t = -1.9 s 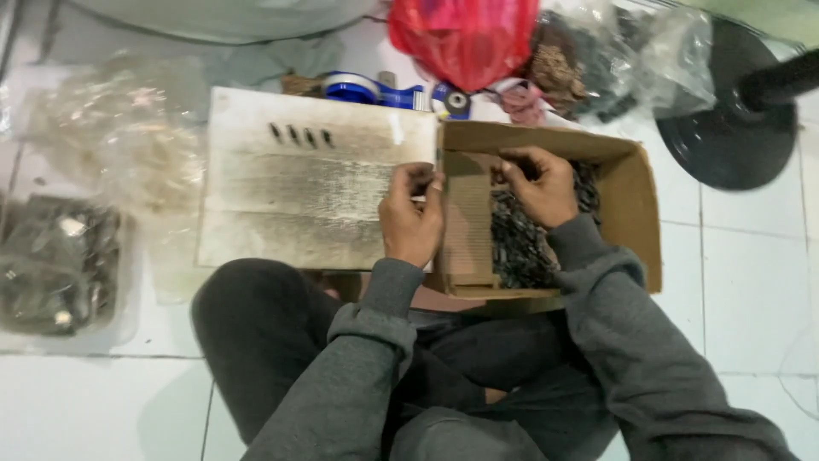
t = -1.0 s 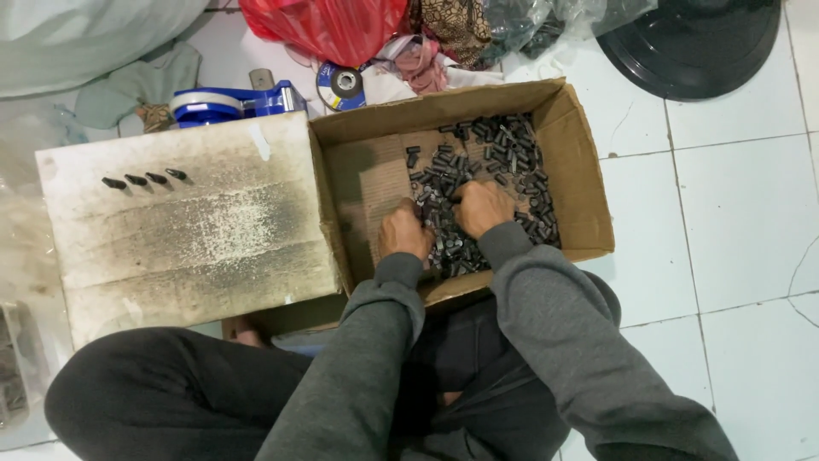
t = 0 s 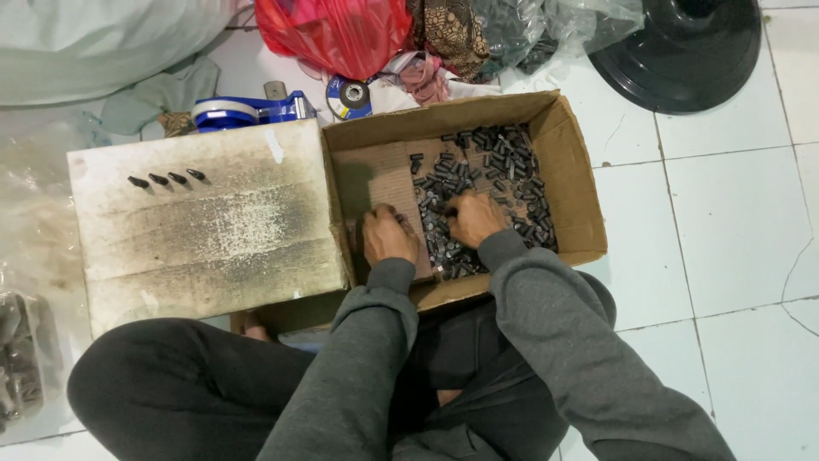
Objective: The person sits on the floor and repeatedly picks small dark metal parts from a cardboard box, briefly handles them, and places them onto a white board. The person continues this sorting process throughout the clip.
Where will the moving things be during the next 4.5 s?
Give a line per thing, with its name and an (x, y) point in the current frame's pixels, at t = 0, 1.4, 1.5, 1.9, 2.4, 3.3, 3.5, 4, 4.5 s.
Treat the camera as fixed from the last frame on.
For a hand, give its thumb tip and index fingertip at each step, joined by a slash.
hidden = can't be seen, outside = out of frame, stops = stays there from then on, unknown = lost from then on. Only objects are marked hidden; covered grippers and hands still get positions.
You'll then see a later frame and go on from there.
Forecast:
small dark metal part: hidden (396, 245) (387, 255) (358, 271) (341, 282) (281, 268) (240, 251) (227, 213) (234, 196)
left hand: (404, 230)/(391, 215) (395, 239)/(389, 226) (391, 243)/(384, 230) (375, 250)/(370, 241) (358, 263)/(353, 251) (309, 249)/(298, 242) (281, 246)/(262, 228) (254, 230)/(249, 221) (284, 238)/(272, 229)
right hand: (454, 218)/(447, 214) (416, 228)/(422, 217) (407, 233)/(414, 222) (389, 244)/(393, 234) (380, 252)/(371, 244) (332, 239)/(331, 227) (298, 223)/(297, 212) (280, 203)/(265, 174) (344, 173)/(336, 135)

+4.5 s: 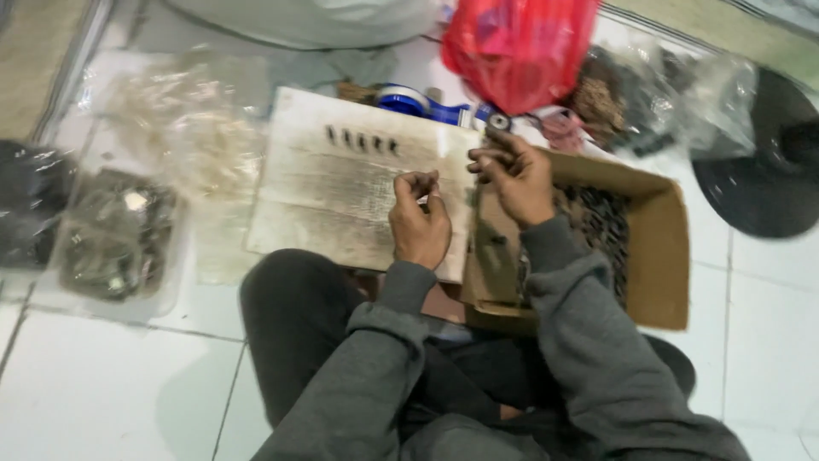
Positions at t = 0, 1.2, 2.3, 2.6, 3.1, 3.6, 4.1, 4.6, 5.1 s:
small dark metal part: hidden hidden (562, 217) (525, 215) (510, 226) (502, 229) (502, 228) (460, 198) (426, 165)
left hand: (431, 194)/(426, 183) (518, 236)/(521, 229) (514, 209)/(508, 201) (502, 211)/(495, 200) (499, 222)/(489, 210) (486, 217)/(480, 207) (489, 222)/(483, 212) (450, 203)/(443, 190) (428, 185)/(417, 182)
right hand: (482, 161)/(488, 128) (529, 252)/(527, 250) (542, 212)/(544, 203) (521, 208)/(526, 202) (501, 224)/(503, 214) (497, 224)/(496, 209) (491, 226)/(494, 210) (461, 196)/(464, 185) (439, 177)/(449, 139)

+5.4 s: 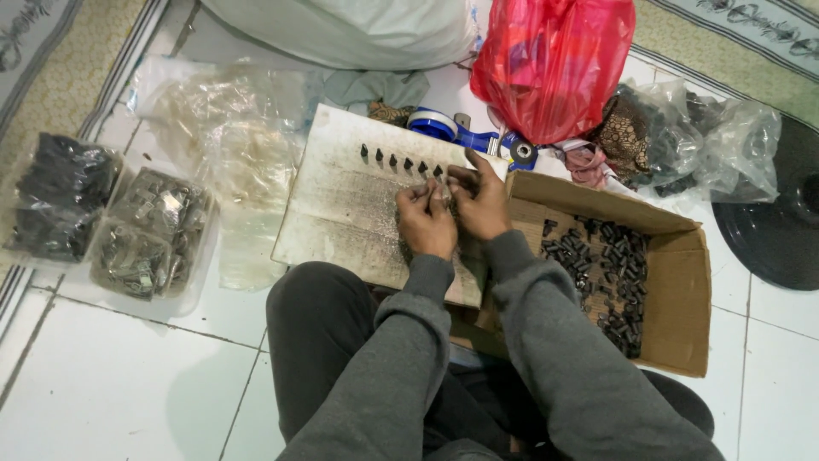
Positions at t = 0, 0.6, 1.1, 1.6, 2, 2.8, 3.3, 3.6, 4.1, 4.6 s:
small dark metal part: hidden hidden hidden hidden (573, 255) (504, 258) (497, 261) (496, 265) (497, 261) (486, 249)
left hand: (430, 194)/(422, 191) (538, 251)/(534, 243) (528, 250)/(525, 235) (516, 246)/(512, 236) (553, 245)/(543, 233) (492, 247)/(482, 237) (491, 251)/(480, 241) (494, 257)/(485, 246) (495, 252)/(485, 241) (481, 244)/(464, 234)
right hand: (452, 188)/(469, 147) (575, 268)/(579, 260) (530, 266)/(526, 261) (520, 277)/(520, 270) (563, 256)/(564, 251) (510, 251)/(513, 242) (501, 253)/(501, 244) (498, 262)/(498, 251) (499, 257)/(498, 242) (493, 245)/(492, 234)

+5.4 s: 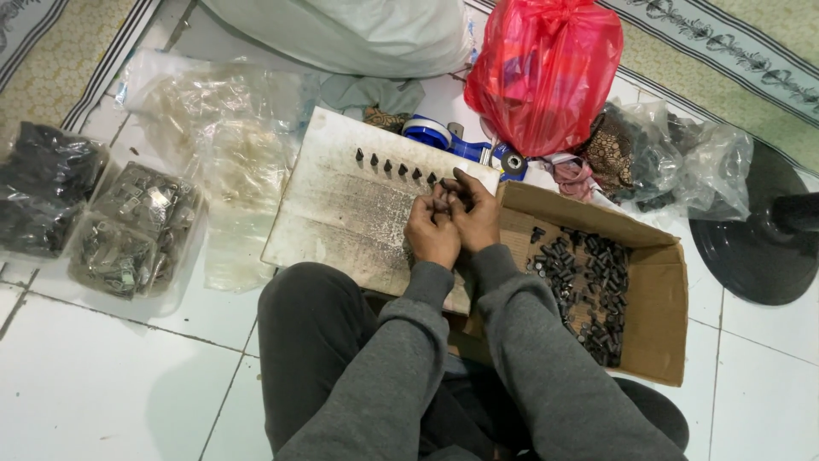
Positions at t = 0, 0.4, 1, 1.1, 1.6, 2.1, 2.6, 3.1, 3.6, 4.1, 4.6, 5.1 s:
small dark metal part: hidden hidden hidden hidden hidden hidden (613, 263) (565, 278) (529, 267) (520, 272) (510, 261) (471, 222)
left hand: (436, 212)/(443, 209) (442, 215)/(443, 212) (526, 268)/(525, 262) (522, 274)/(522, 261) (557, 231)/(539, 231) (534, 234)/(536, 228) (557, 274)/(549, 262) (512, 254)/(504, 240) (506, 257)/(495, 242) (508, 262)/(496, 248) (494, 254)/(482, 244) (456, 239)/(452, 225)
right hand: (450, 197)/(453, 168) (497, 196)/(511, 159) (535, 273)/(536, 266) (530, 274)/(529, 270) (538, 282)/(536, 283) (543, 276)/(542, 272) (588, 261)/(585, 254) (538, 268)/(540, 257) (519, 261)/(522, 252) (504, 270)/(508, 259) (500, 259)/(498, 246) (478, 232)/(489, 203)

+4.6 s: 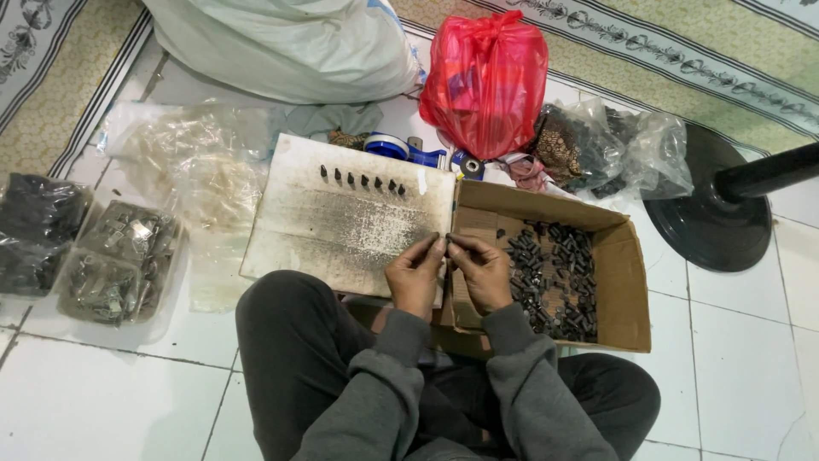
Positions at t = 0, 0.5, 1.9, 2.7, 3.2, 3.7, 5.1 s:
small dark metal part: (448, 238) (416, 213) (432, 192) stops
small dark metal part: hidden hidden hidden hidden hidden (543, 239) (477, 240)
left hand: (445, 241)/(435, 235) (414, 234)/(409, 222) (490, 263)/(492, 256) (494, 255)/(495, 243) (499, 245)/(494, 235) (496, 244)/(500, 240) (466, 242)/(461, 232)
right hand: (453, 246)/(451, 235) (434, 227)/(441, 200) (512, 274)/(510, 267) (516, 282)/(511, 281) (510, 276)/(509, 272) (530, 248)/(532, 244) (471, 247)/(473, 238)

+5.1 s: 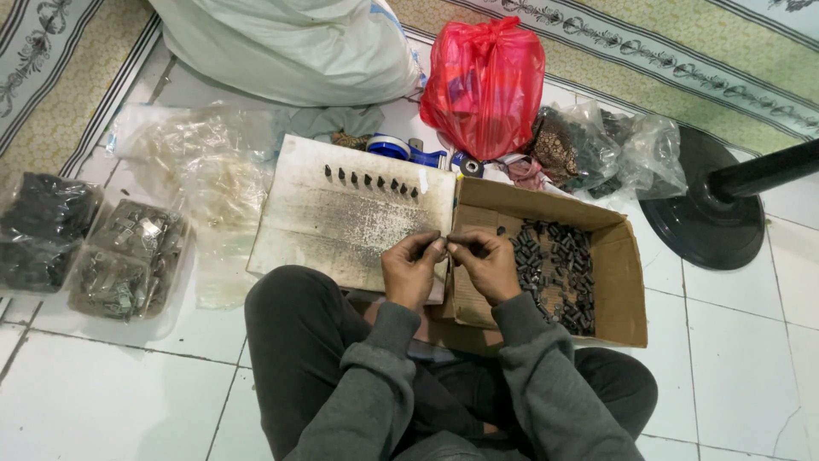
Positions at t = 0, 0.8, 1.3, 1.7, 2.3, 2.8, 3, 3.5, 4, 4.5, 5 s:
small dark metal part: (447, 239) (427, 214) (416, 206) (419, 209) (425, 199) stops
left hand: (442, 242)/(437, 233) (423, 236)/(421, 230) (412, 237)/(417, 231) (410, 237)/(417, 233) (461, 247)/(465, 243) (474, 258)/(473, 252) (480, 249)/(475, 236) (472, 259)/(474, 248) (485, 258)/(482, 255) (491, 252)/(491, 242) (482, 241)/(477, 235)
right hand: (448, 247)/(450, 238) (438, 224)/(441, 206) (435, 220)/(438, 198) (432, 221)/(437, 194) (531, 243)/(534, 231) (480, 277)/(484, 276) (481, 281)/(481, 278) (508, 265)/(508, 262) (511, 265)/(513, 263) (513, 266)/(513, 264) (522, 256)/(524, 254)

